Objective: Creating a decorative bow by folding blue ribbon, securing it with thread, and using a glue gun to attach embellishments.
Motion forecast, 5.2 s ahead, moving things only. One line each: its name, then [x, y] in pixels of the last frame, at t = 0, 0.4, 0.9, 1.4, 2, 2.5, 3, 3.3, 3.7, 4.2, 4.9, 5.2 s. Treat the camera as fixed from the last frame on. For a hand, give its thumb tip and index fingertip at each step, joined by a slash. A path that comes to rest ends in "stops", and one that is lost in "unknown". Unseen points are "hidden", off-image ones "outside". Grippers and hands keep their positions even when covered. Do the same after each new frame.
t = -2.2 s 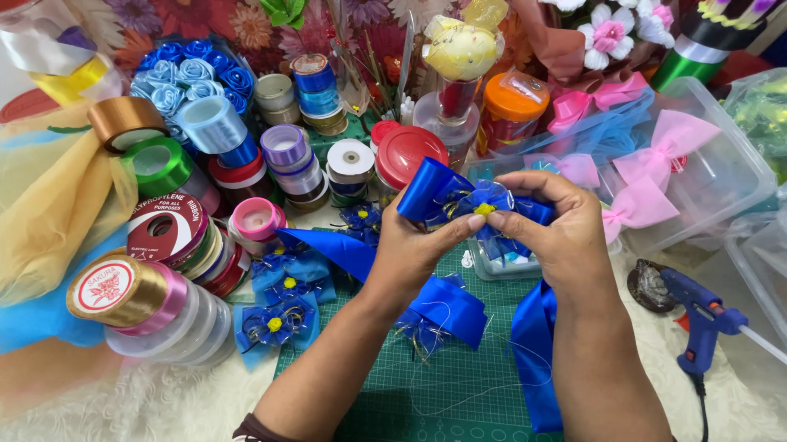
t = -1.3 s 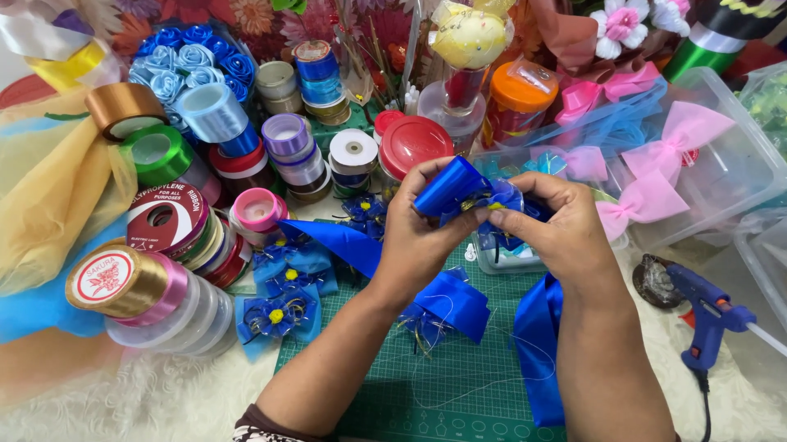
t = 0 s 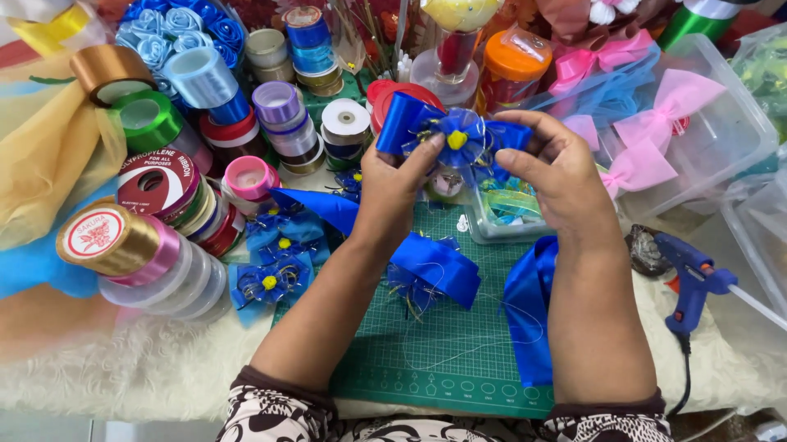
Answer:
blue satin bow with yellow-centered flower: [456, 139] [448, 153] [451, 149] [455, 165] [288, 261] [263, 253] stops
cut strip of blue satin ribbon: [347, 216] [347, 216] [347, 216] [347, 216] [347, 216] [347, 216] [374, 237] [372, 232] [385, 229] [470, 178] [422, 230] [371, 218]
left hand: [447, 142]/[432, 120] [463, 141]/[440, 120] [459, 141]/[436, 122] [379, 136]/[394, 133] [266, 240]/[254, 211] [321, 309]/[316, 287] [383, 327]/[384, 319] [408, 318]/[411, 313] [497, 295]/[494, 286] [391, 206]/[408, 215] [408, 217]/[414, 233] [353, 189]/[363, 205]
right hand: [493, 155]/[502, 115] [498, 152]/[505, 119] [497, 145]/[509, 112] [493, 146]/[503, 118] [339, 245]/[336, 220] [317, 242]/[313, 216] [379, 251]/[379, 222] [382, 253]/[387, 236] [404, 224]/[409, 219] [508, 166]/[492, 160] [451, 211]/[433, 199] [444, 223]/[436, 222]

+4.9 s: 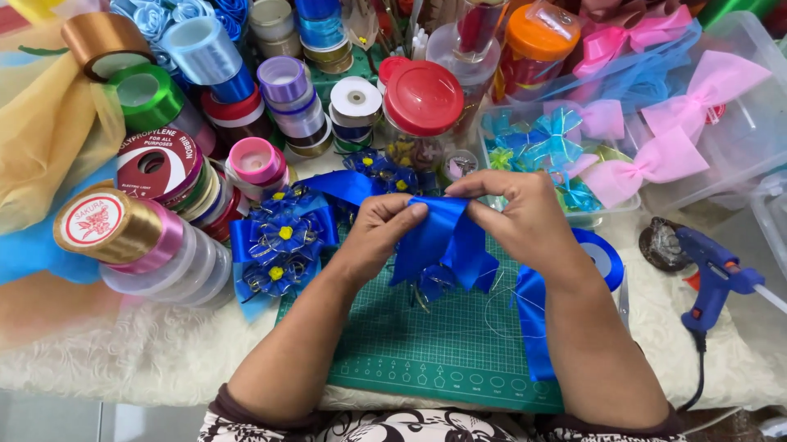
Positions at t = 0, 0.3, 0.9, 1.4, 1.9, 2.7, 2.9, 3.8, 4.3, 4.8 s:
cut strip of blue satin ribbon: [439, 223] [385, 208] [334, 152] [323, 185] [354, 165] [400, 76] [449, 64] [462, 105] [447, 128] [367, 305]
needle with white thread: [498, 322] [498, 322] [498, 322] [498, 322] [498, 322] [498, 322] [498, 322] [498, 322] [498, 322] [481, 286]
left hand: [422, 207]/[428, 225] [364, 176]/[375, 193] [280, 166]/[300, 194] [283, 182]/[293, 213] [302, 158]/[316, 202] [355, 92]/[376, 75] [332, 78]/[365, 55] [461, 156]/[422, 107] [432, 144]/[400, 101] [332, 301]/[364, 277]
right hand: [469, 202]/[451, 190] [459, 214]/[450, 213] [470, 219]/[465, 219] [381, 271]/[362, 210] [431, 255]/[397, 145] [485, 195]/[468, 178] [549, 154]/[545, 166] [518, 194]/[543, 154] [567, 145]/[585, 128] [478, 248]/[470, 242]

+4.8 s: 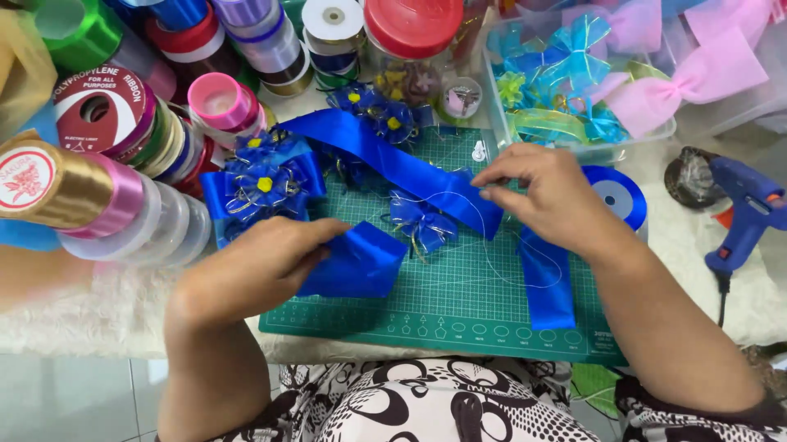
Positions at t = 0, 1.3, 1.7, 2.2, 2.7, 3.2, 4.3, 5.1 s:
cut strip of blue satin ribbon: [354, 260] [324, 210] stops
needle with white thread: [483, 233] [437, 215] [441, 209] [465, 168] [473, 154] [479, 121] [499, 112] [480, 112]
left hand: [318, 256]/[353, 229] [410, 181]/[422, 180] [427, 161]/[436, 160] [459, 169]/[468, 167] [464, 165]/[458, 126] [473, 110]/[486, 118] [497, 98]/[499, 104] [478, 77]/[479, 85]
right hand: [481, 191]/[471, 183] [458, 235]/[464, 239] [457, 235]/[459, 230] [463, 160]/[463, 139] [474, 132]/[472, 135] [486, 113]/[488, 107] [514, 99]/[514, 99] [493, 95]/[507, 79]

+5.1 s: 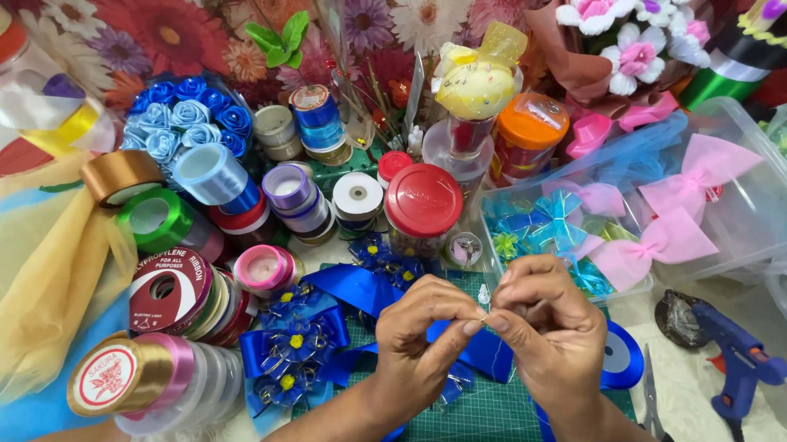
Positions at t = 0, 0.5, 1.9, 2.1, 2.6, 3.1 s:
needle with white thread: [483, 322] [476, 298] [468, 293] [468, 292] [469, 304] [493, 333]
left hand: [481, 320]/[482, 322] [475, 302]/[474, 303] [465, 299]/[469, 288] [459, 297]/[469, 286] [458, 309]/[462, 299] [453, 330]/[448, 333]
right hand: [492, 318]/[502, 304] [485, 291]/[477, 291] [472, 288]/[457, 293] [476, 286]/[462, 291] [479, 309]/[475, 303] [532, 328]/[533, 321]

